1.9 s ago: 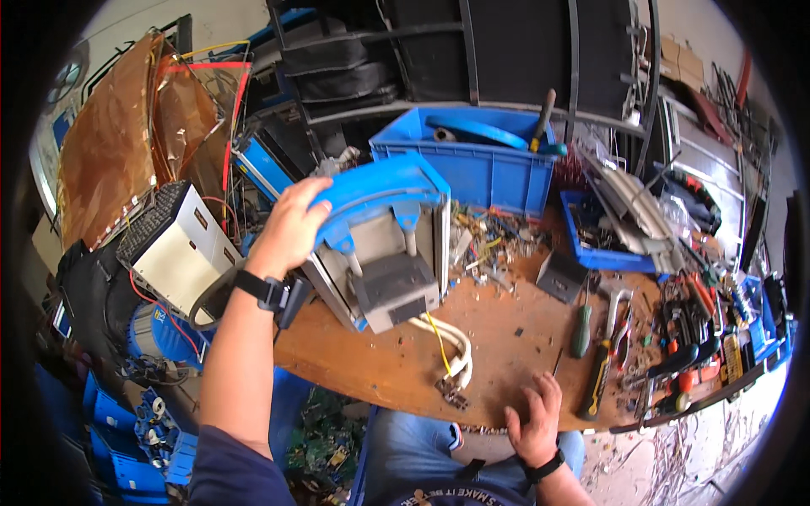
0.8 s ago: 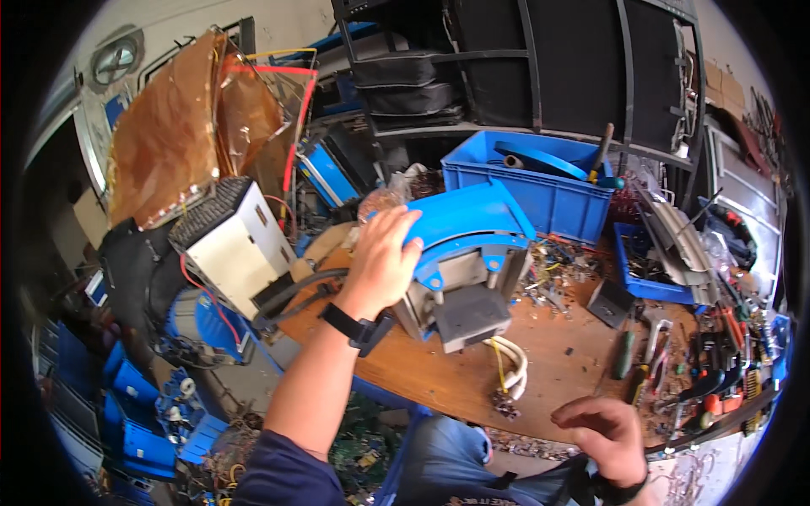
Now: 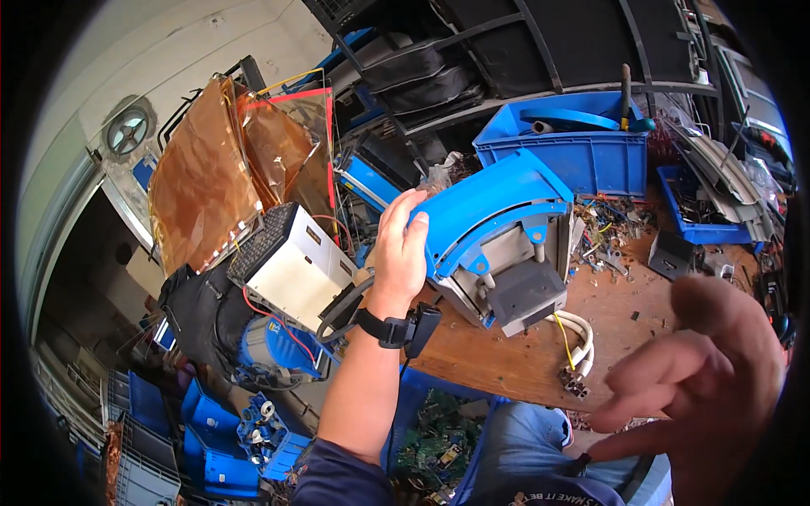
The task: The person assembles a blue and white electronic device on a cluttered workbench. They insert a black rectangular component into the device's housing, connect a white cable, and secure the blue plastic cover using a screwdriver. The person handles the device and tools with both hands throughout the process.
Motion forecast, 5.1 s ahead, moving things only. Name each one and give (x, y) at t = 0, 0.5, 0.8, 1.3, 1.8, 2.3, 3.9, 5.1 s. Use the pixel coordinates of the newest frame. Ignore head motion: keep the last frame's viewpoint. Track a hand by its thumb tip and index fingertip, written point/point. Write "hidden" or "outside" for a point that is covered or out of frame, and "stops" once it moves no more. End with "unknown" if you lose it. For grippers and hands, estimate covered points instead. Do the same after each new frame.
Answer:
blue and silver electronic device with attached cables: (499, 243) (495, 248) (495, 247) (494, 244) (495, 245) (495, 242) (528, 292) (512, 272)
left hand: (420, 215)/(421, 196) (411, 257)/(406, 242) (458, 277)/(441, 255) (467, 296)/(424, 248) (468, 287)/(424, 241) (460, 289)/(413, 253) (497, 364)/(440, 333) (473, 342)/(420, 303)
right hand: (737, 298)/(689, 290) (704, 439)/(710, 330) (640, 364)/(638, 337) (500, 232)/(493, 225) (503, 230)/(495, 222) (559, 199)/(560, 171) (613, 265)/(607, 244) (597, 230)/(591, 228)

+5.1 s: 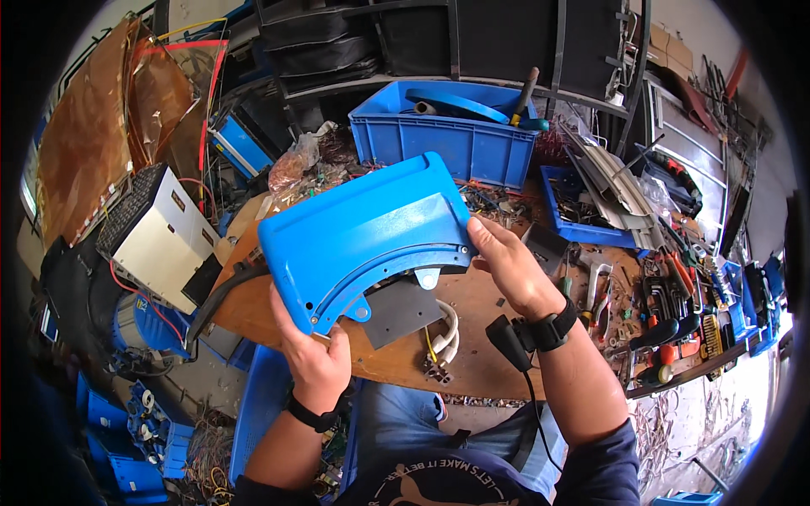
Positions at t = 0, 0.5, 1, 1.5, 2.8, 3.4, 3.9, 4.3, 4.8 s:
blue and silver electronic device with attached cables: (370, 253) (355, 235) (353, 220) (360, 221) (361, 225) (354, 234) stops
thin metal hex key: (535, 348) (535, 348) (534, 337) (533, 326) (537, 305) (278, 198) (273, 197) stops
left hand: (329, 325)/(271, 284) (298, 298)/(255, 255) (297, 267)/(261, 223) (311, 260)/(265, 220) (287, 213)/(286, 199) (285, 239)/(292, 217) (284, 214)/(292, 205) (282, 218)/(292, 210) (284, 220)/(292, 212)
right hand: (466, 219)/(459, 214) (451, 310)/(466, 277) (531, 349)/(534, 355) (530, 349)/(533, 350) (556, 295)/(547, 292) (290, 168)/(283, 165) (274, 183)/(271, 178) (279, 195)/(277, 188) (281, 201)/(277, 192)

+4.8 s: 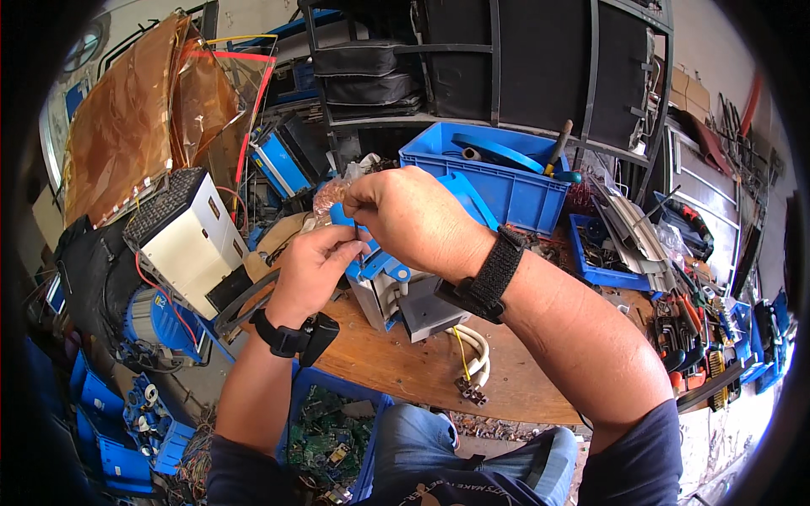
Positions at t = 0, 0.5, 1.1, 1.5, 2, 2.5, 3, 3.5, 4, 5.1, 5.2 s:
thin metal hex key: (356, 226) (362, 235) (346, 244) (341, 256) (398, 223) (604, 338) (505, 210) (490, 201) (487, 202) (484, 211) (484, 211)
left hand: (357, 244)/(364, 238) (364, 249)/(361, 243) (355, 253)/(353, 244) (360, 273)/(352, 264) (383, 272)/(385, 262) (525, 313)/(525, 300) (472, 224)/(476, 211) (486, 217)/(484, 212) (485, 218)/(479, 217) stops
right hand: (366, 227)/(363, 219) (353, 213)/(370, 192) (355, 247)/(348, 239) (354, 258)/(337, 244) (472, 223)/(443, 212) (617, 339)/(616, 334) (521, 191)/(518, 183) (497, 188)/(494, 183) (492, 192)/(490, 187) (495, 205)/(495, 202) (494, 204)/(494, 201)

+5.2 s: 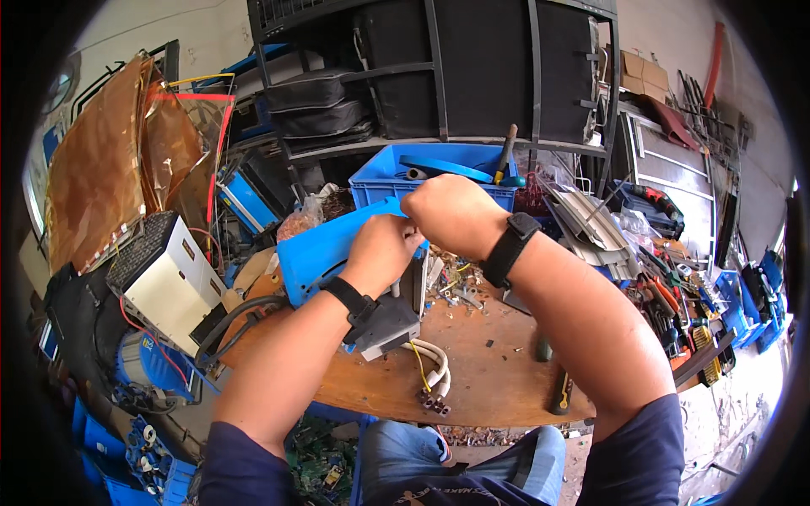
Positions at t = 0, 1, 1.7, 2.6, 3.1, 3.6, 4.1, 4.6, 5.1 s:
thin metal hex key: (415, 230) (419, 223) hidden (407, 237) (414, 229) (491, 311) (542, 368) hidden hidden
left hand: (425, 234)/(414, 239) (417, 236)/(416, 234) (420, 230)/(412, 233) (409, 238)/(404, 241) (415, 245)/(407, 246) (425, 240)/(421, 237) (471, 271)/(470, 249) (295, 291)/(289, 277) (281, 251)/(274, 244)
right hand: (421, 223)/(421, 220) (424, 219)/(426, 211) (406, 213)/(421, 208) (415, 225)/(408, 224) (420, 219)/(406, 211) (555, 251)/(553, 245) (554, 376)/(553, 369) (542, 361)/(542, 364) (507, 350)/(513, 329)

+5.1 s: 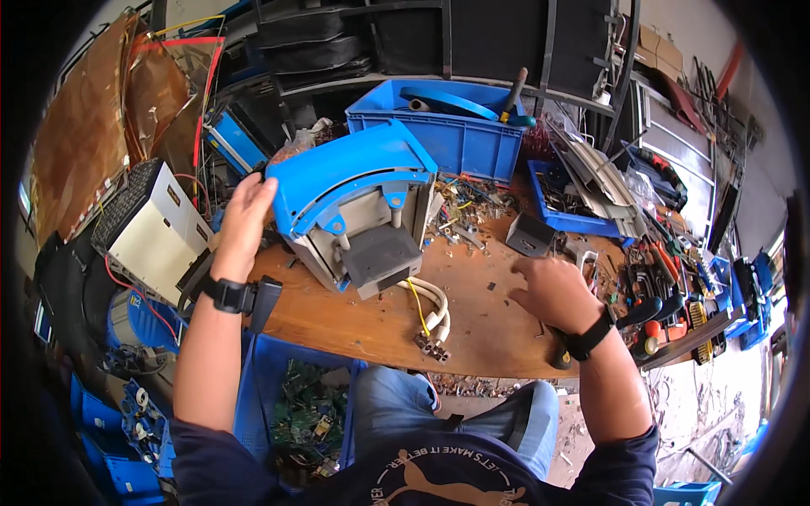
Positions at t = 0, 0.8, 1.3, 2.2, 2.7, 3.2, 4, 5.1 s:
blue and silver electronic device with attached cables: (354, 209) (356, 212) (389, 276) (412, 283) (408, 285) (413, 288) (427, 295) (414, 273)
left hand: (270, 178)/(262, 174) (287, 181)/(286, 173) (302, 280)/(293, 247) (305, 331)/(340, 327) (321, 323)/(352, 314) (333, 330)/(357, 325) (341, 346)/(354, 329) (324, 318)/(344, 313)
right hand: (513, 294)/(519, 273) (417, 162)/(439, 176) (476, 248)/(479, 237) (499, 260)/(499, 230) (456, 255)/(461, 225) (479, 303)/(485, 265) (487, 386)/(516, 347) (488, 335)/(497, 280)

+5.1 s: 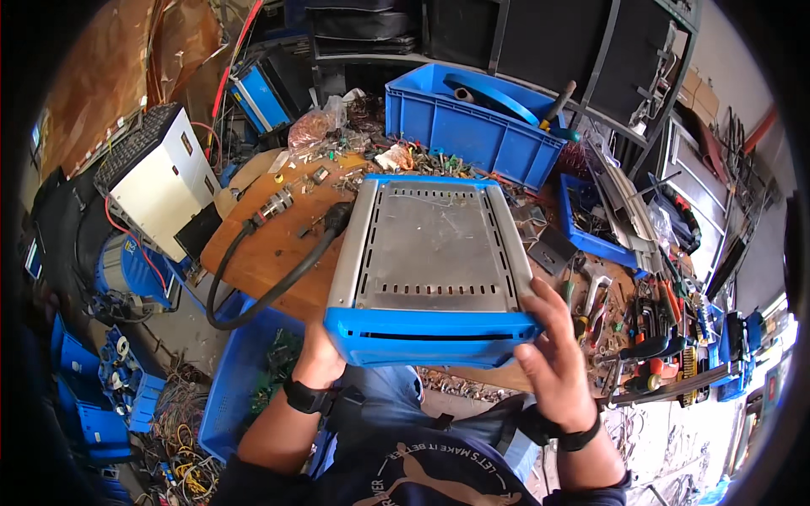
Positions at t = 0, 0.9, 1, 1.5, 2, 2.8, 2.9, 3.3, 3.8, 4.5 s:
blue and silver electronic device with attached cables: (433, 266) (429, 269) (428, 268) (421, 272) (427, 271) (444, 240) (442, 240) (446, 250) (443, 263) (463, 277)
left hand: (334, 298)/(355, 296) (333, 294)/(360, 283) (335, 295)/(361, 285) (343, 281)/(365, 273) (361, 293)/(380, 282) (333, 253)/(359, 246) (340, 257)/(360, 242) (362, 279)/(368, 260) (358, 286)/(363, 264) (374, 345)/(372, 324)
right hand: (513, 348)/(530, 293) (513, 240)/(476, 248) (511, 241)/(475, 250) (507, 241)/(469, 255) (511, 255)/(478, 265) (502, 285)/(504, 232) (499, 275)/(503, 222) (491, 290)/(501, 238) (486, 309)/(505, 259) (494, 326)/(518, 280)

